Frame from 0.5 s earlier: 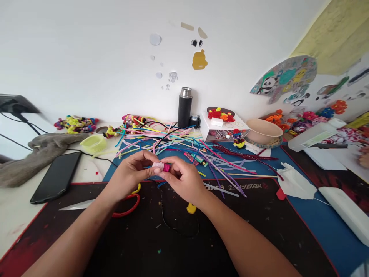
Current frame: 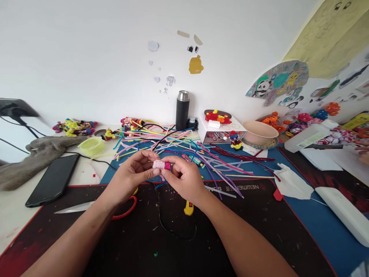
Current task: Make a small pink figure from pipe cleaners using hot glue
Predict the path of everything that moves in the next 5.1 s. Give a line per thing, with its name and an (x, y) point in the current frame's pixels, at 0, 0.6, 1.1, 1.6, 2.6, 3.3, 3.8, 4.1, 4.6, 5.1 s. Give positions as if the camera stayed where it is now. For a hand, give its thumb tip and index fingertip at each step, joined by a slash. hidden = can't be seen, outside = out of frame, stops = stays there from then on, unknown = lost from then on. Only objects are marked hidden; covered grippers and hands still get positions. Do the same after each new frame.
left hand: (161, 170)/(157, 160) (163, 174)/(158, 166) (163, 172)/(156, 163) (163, 170)/(157, 164) (159, 167)/(157, 162) (158, 168)/(164, 169) (162, 173)/(165, 165) (163, 164)/(162, 161) (167, 168)/(164, 167) (172, 170)/(163, 167)
right hand: (162, 170)/(159, 163) (161, 173)/(159, 167) (161, 173)/(160, 165) (161, 170)/(159, 163) (169, 155)/(170, 162) (161, 162)/(161, 161) (161, 163)/(165, 162) (165, 160)/(168, 159) (162, 162)/(166, 162) (162, 162)/(166, 163)

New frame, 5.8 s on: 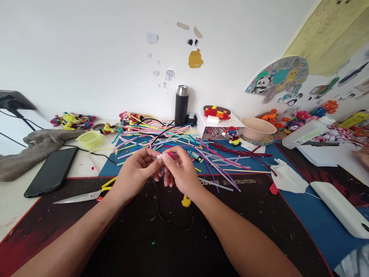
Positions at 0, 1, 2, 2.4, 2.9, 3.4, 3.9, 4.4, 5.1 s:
pink and magenta pipe cleaner figure: (166, 157) (162, 156) (162, 159) (164, 161) (165, 162) (164, 162) (165, 160) (166, 159) (163, 164)
left hand: (170, 161)/(161, 158) (162, 154)/(160, 159) (164, 157)/(160, 157) (163, 156)/(165, 156) (168, 163)/(164, 161) (162, 156)/(167, 160) (169, 164)/(166, 157) (174, 167)/(167, 156) (165, 158)/(165, 157)
right hand: (162, 153)/(164, 155) (165, 149)/(162, 155) (167, 148)/(164, 161) (165, 149)/(167, 157) (164, 150)/(167, 159) (164, 149)/(168, 158) (167, 147)/(169, 158) (168, 146)/(172, 159) (163, 151)/(169, 159)

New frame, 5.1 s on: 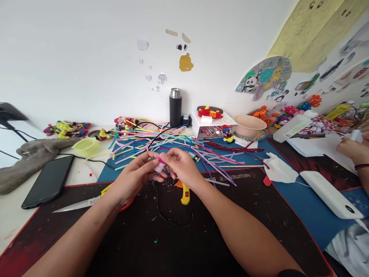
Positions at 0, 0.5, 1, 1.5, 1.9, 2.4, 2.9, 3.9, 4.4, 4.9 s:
left hand: (162, 159)/(162, 158) (163, 163)/(162, 159) (162, 159)/(159, 156) (162, 161)/(159, 159) (168, 169)/(163, 158) (171, 165)/(165, 160) (172, 167)/(161, 161) (162, 164)/(160, 157) stops

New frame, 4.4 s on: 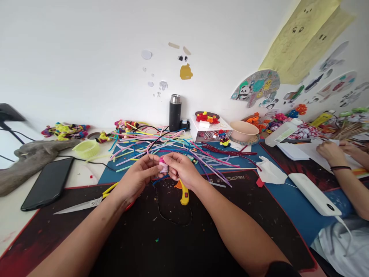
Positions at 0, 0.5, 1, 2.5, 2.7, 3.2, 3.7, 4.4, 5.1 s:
left hand: (166, 165)/(161, 161) (163, 165)/(164, 161) (166, 166)/(164, 162) (170, 167)/(167, 167) (170, 167)/(167, 167) (169, 167)/(165, 165) (164, 162)/(168, 164) (166, 162)/(163, 162) (167, 162)/(165, 162)

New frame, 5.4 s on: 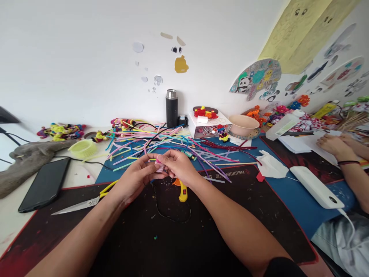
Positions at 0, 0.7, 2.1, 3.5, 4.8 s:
pink and magenta pipe cleaner figure: (159, 165) (159, 164) (158, 163) (161, 162) (155, 156)
left hand: (166, 167)/(162, 159) (167, 165)/(162, 159) (166, 166)/(162, 159) (158, 161)/(161, 157) (153, 159)/(155, 145)
right hand: (155, 155)/(161, 162) (155, 155)/(161, 162) (154, 156)/(161, 162) (159, 151)/(165, 161) (154, 162)/(154, 149)

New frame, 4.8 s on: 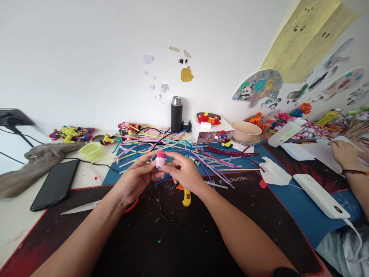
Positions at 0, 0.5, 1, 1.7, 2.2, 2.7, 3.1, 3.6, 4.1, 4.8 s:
pink and magenta pipe cleaner figure: (161, 160) (161, 163) (160, 160) (160, 163) (159, 162) (161, 165) (161, 165) (161, 167) (161, 168) (162, 164)
left hand: (159, 163)/(161, 149) (159, 161)/(164, 152) (161, 161)/(162, 150) (161, 160)/(163, 154) (164, 161)/(163, 153) (170, 167)/(166, 160) (172, 170)/(166, 161) (168, 172)/(166, 163) (167, 172)/(166, 162) (169, 167)/(165, 158)
right hand: (160, 166)/(160, 153) (163, 161)/(161, 160) (159, 168)/(159, 152) (160, 169)/(159, 157) (160, 169)/(158, 155) (164, 163)/(162, 161) (167, 163)/(164, 166) (166, 166)/(164, 168) (167, 167)/(165, 169) (167, 162)/(164, 163)

